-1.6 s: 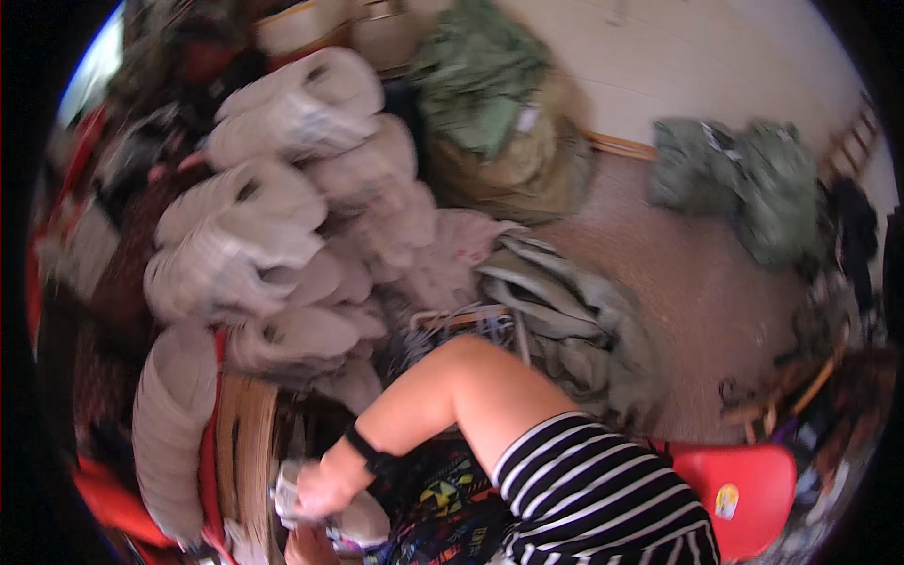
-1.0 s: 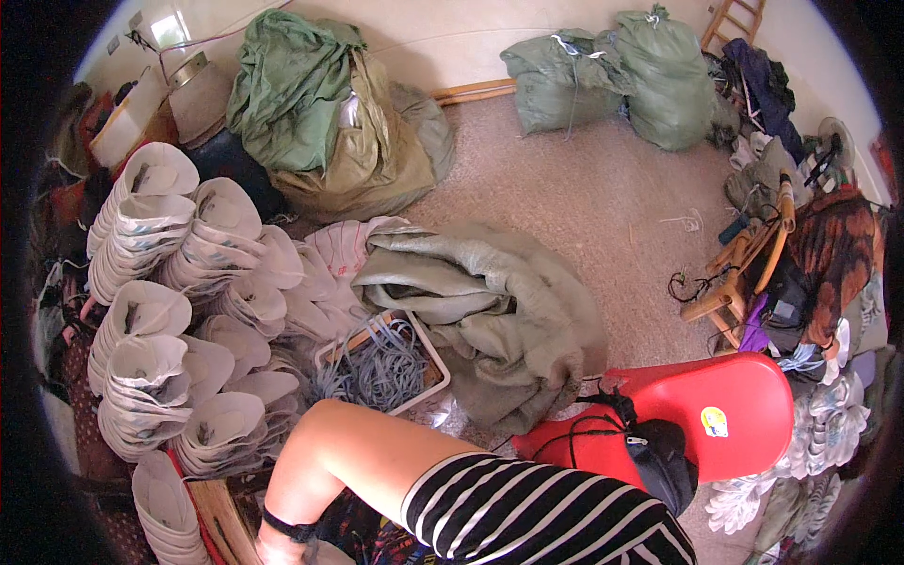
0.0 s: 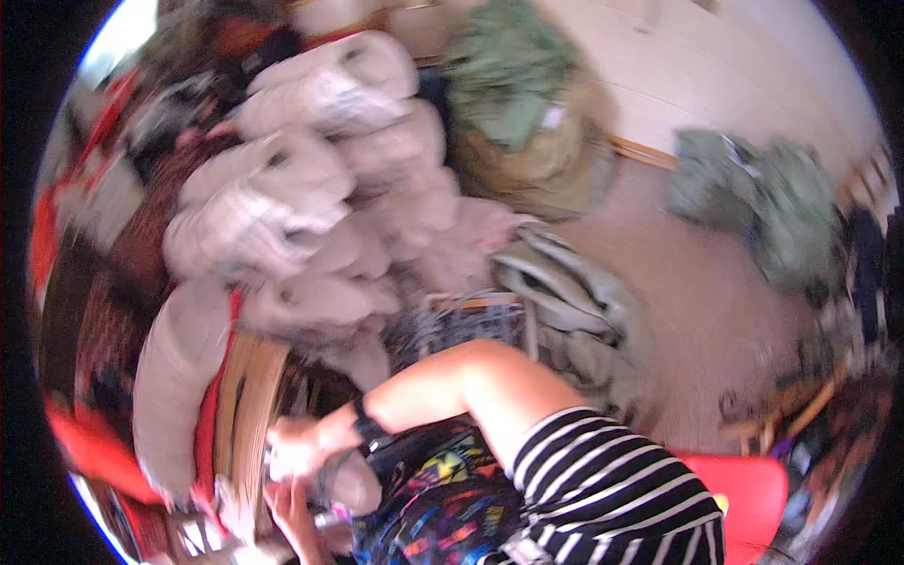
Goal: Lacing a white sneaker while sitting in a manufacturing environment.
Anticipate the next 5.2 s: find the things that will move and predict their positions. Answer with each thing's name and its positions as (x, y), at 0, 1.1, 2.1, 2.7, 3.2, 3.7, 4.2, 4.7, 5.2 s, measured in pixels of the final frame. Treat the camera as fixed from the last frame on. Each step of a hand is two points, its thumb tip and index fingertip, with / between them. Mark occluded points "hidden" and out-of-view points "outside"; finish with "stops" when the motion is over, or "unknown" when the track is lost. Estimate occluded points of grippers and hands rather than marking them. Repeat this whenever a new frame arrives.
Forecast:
white sneaker upper: (339, 483) (282, 499) (321, 474) (324, 476) (352, 478) (330, 461) stops
light blue shoelace: hidden (198, 438) (279, 467) (265, 473) (196, 453) (284, 480) (300, 466) (287, 488) (322, 461)
left hand: (300, 488)/(298, 485) (202, 467)/(234, 469) (189, 476)/(221, 479) (183, 480)/(201, 460) (195, 458)/(225, 445) (202, 544)/(202, 534) outside outside (280, 491)/(281, 482)
right hand: (281, 472)/(288, 465) (186, 366)/(181, 363) (326, 433)/(324, 429) (326, 467)/(318, 462) (310, 473)/(313, 461) (239, 386)/(252, 403) (263, 334)/(280, 337) (397, 62)/(383, 59) (318, 411)/(316, 410)

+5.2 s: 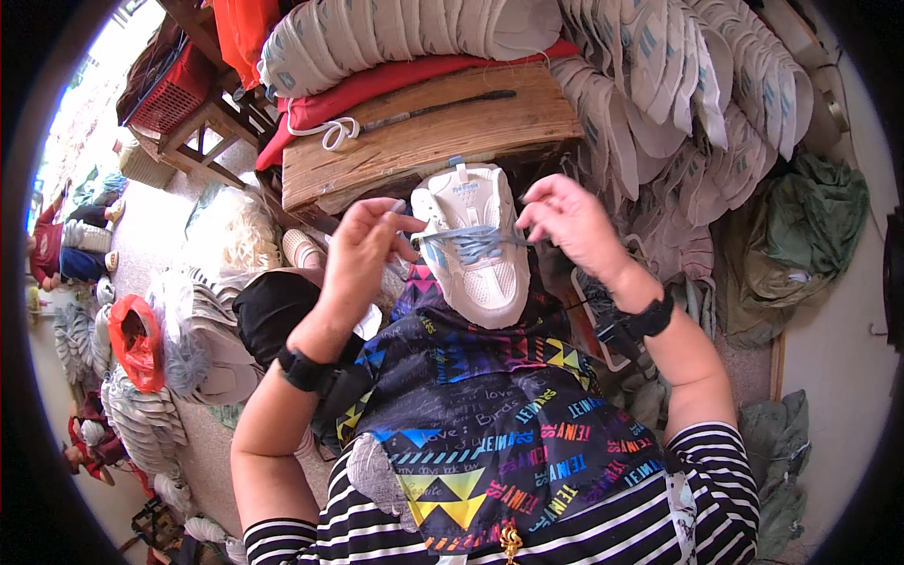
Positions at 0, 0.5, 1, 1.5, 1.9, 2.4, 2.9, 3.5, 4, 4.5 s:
light blue shoelace: (473, 240) (475, 242) (476, 243) (475, 243) (475, 241) (467, 243) (440, 245) (443, 246) (445, 246) (455, 242)
left hand: (392, 212)/(401, 206) (435, 234)/(431, 238) (435, 247)/(424, 244) (425, 242)/(435, 220) (449, 236)/(438, 230) (421, 174)/(438, 191) (382, 209)/(397, 200) (393, 215)/(407, 208) (408, 225)/(417, 215) (428, 235)/(428, 230)
right hand: (530, 205)/(527, 201) (511, 223)/(513, 215) (505, 222)/(496, 200) (510, 217)/(495, 201) (499, 222)/(501, 216) (470, 194)/(481, 185) (490, 218)/(487, 210) (482, 219)/(472, 200) (467, 216)/(456, 204) (462, 217)/(457, 209)

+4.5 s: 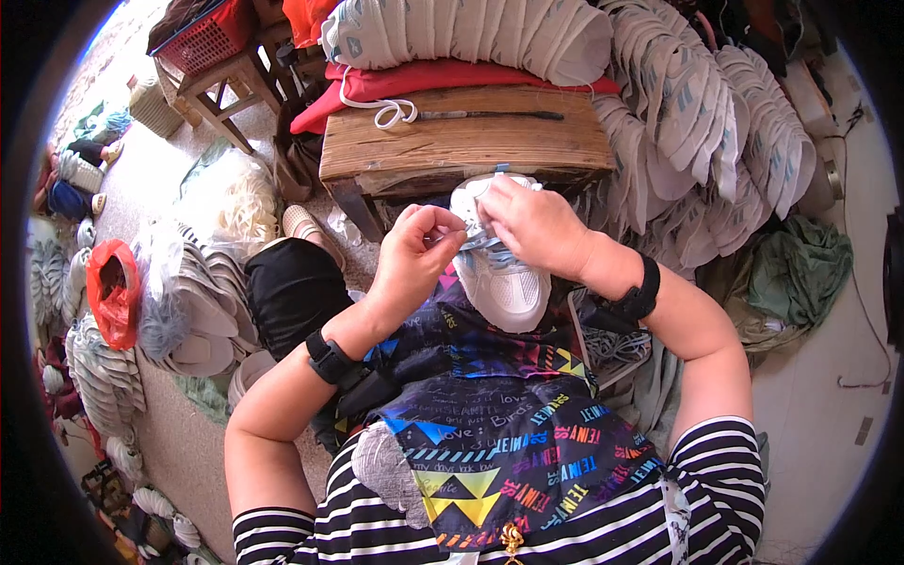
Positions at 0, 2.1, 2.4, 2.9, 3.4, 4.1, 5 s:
light blue shoelace: (484, 246) (506, 221) (507, 227) (509, 225) (498, 240) stops
left hand: (459, 235)/(459, 230) (492, 234)/(495, 218) (487, 228)/(491, 211) (493, 232)/(499, 208) (448, 260)/(445, 241) (464, 244)/(467, 236) (486, 223)/(492, 204)
right hand: (496, 224)/(492, 215) (526, 227)/(533, 218) (532, 230)/(536, 221) (524, 230)/(529, 220) (541, 230)/(549, 218) (760, 183)/(764, 189) (522, 249)/(529, 237)

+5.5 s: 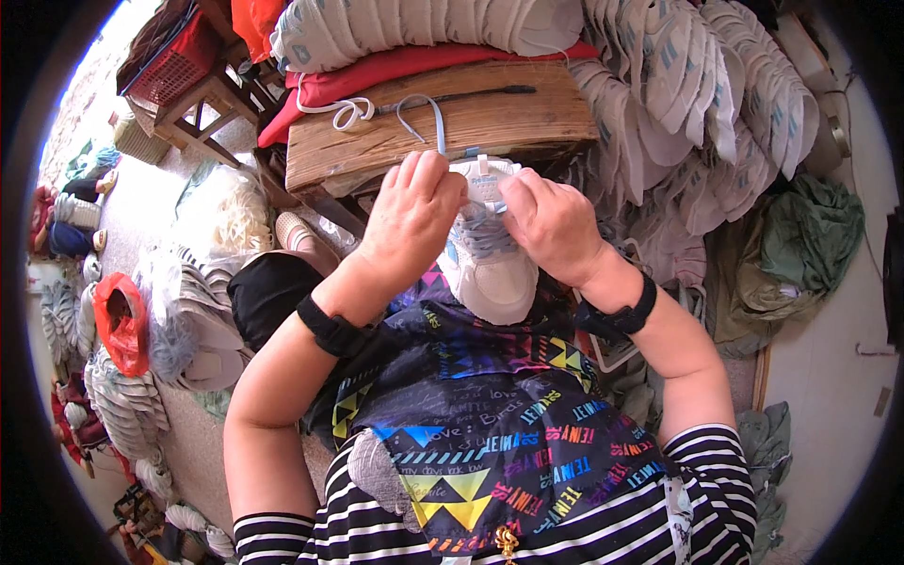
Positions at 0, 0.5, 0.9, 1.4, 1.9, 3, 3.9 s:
left hand: (457, 205)/(456, 193) (345, 205)/(341, 192) (330, 206)/(326, 200) (264, 202)/(262, 193) (306, 216)/(306, 207) (342, 246)/(329, 252) (265, 192)/(293, 173)
right hand: (508, 212)/(510, 198) (544, 200)/(555, 190) (528, 237)/(523, 225) (532, 204)/(530, 195) (509, 210)/(507, 198) (500, 221)/(501, 213) (503, 217)/(500, 201)

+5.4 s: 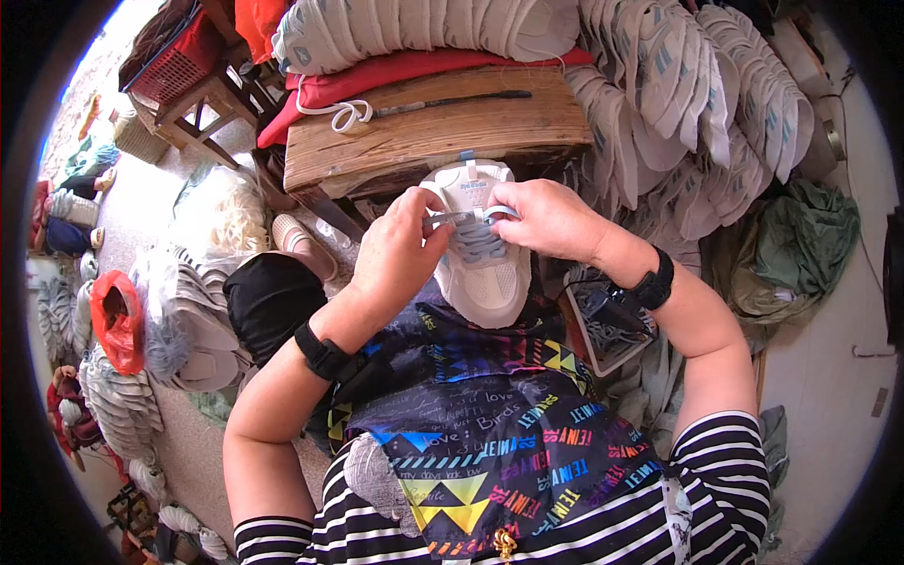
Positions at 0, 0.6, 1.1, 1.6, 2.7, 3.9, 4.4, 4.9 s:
left hand: (449, 227)/(432, 208) (413, 206)/(419, 223) (301, 220)/(302, 215) (168, 251)/(176, 242) (442, 226)/(439, 236) (439, 230)/(439, 214) (455, 219)/(447, 215) (441, 116)/(451, 122)
right hand: (498, 224)/(498, 214) (489, 223)/(497, 215) (573, 208)/(566, 204) (691, 244)/(686, 236) (514, 217)/(522, 212) (515, 217)/(509, 200) (492, 212)/(503, 209) (457, 159)/(453, 179)

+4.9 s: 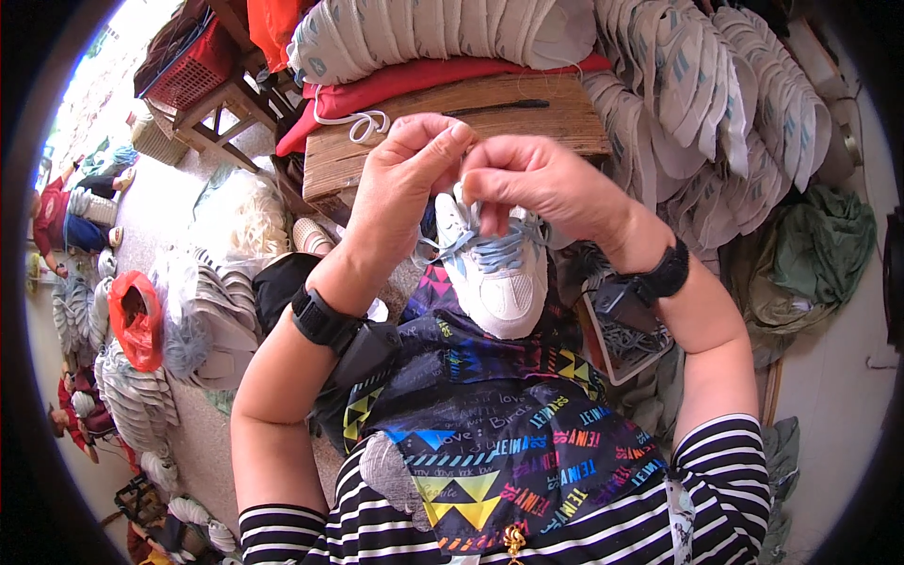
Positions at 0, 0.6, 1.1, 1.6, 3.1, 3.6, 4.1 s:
light blue shoelace: (493, 249) (491, 239) (492, 235) (492, 236) (497, 242) (502, 230) (515, 221)
left hand: (454, 130)/(465, 135) (377, 151)/(388, 152) (265, 173)/(278, 168) (254, 170)/(269, 161) (469, 233)/(474, 211) (486, 218)/(476, 214) (508, 198)/(494, 202)
right hand: (471, 175)/(467, 194) (588, 87)/(571, 76) (698, 104)/(694, 84) (683, 119)/(683, 100) (547, 214)/(525, 200) (541, 220)/(543, 208) (527, 192)/(534, 199)

